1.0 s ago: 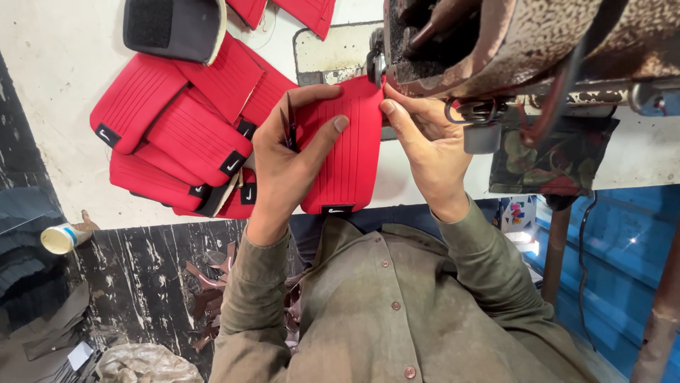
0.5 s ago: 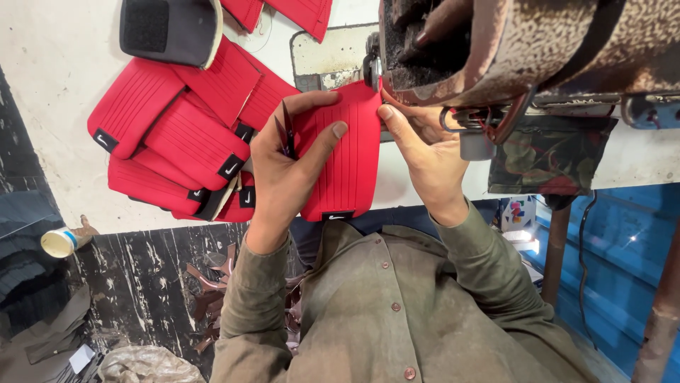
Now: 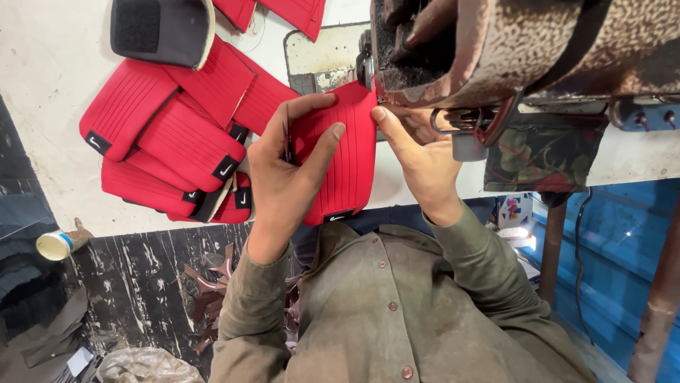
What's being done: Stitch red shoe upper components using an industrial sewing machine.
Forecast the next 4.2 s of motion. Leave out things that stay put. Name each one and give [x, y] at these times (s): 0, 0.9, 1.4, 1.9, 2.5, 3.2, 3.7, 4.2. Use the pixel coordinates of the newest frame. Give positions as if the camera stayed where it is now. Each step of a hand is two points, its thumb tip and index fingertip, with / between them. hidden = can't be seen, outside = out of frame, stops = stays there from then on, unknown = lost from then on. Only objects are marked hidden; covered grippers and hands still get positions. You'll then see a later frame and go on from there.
red ribbed shoe upper with black logo tag: [336, 155] [335, 158] [332, 153] [333, 152] [332, 149] [334, 146] [412, 144] [369, 151]
small dark thread snips: [288, 144] [287, 144] [280, 139] [278, 133] [280, 131] [281, 127] [330, 173] hidden
left hand: [339, 130]/[326, 100] [337, 129]/[324, 99] [332, 126]/[319, 96] [329, 119]/[319, 91] [327, 117]/[317, 89] [328, 114]/[318, 86] [360, 157]/[344, 120] [311, 131]/[313, 110]
right hand: [381, 118]/[382, 104] [377, 118]/[379, 95] [375, 114]/[377, 97] [376, 118]/[377, 97] [374, 119]/[375, 92] [375, 117]/[376, 93] [451, 136]/[485, 93] [397, 199]/[421, 153]

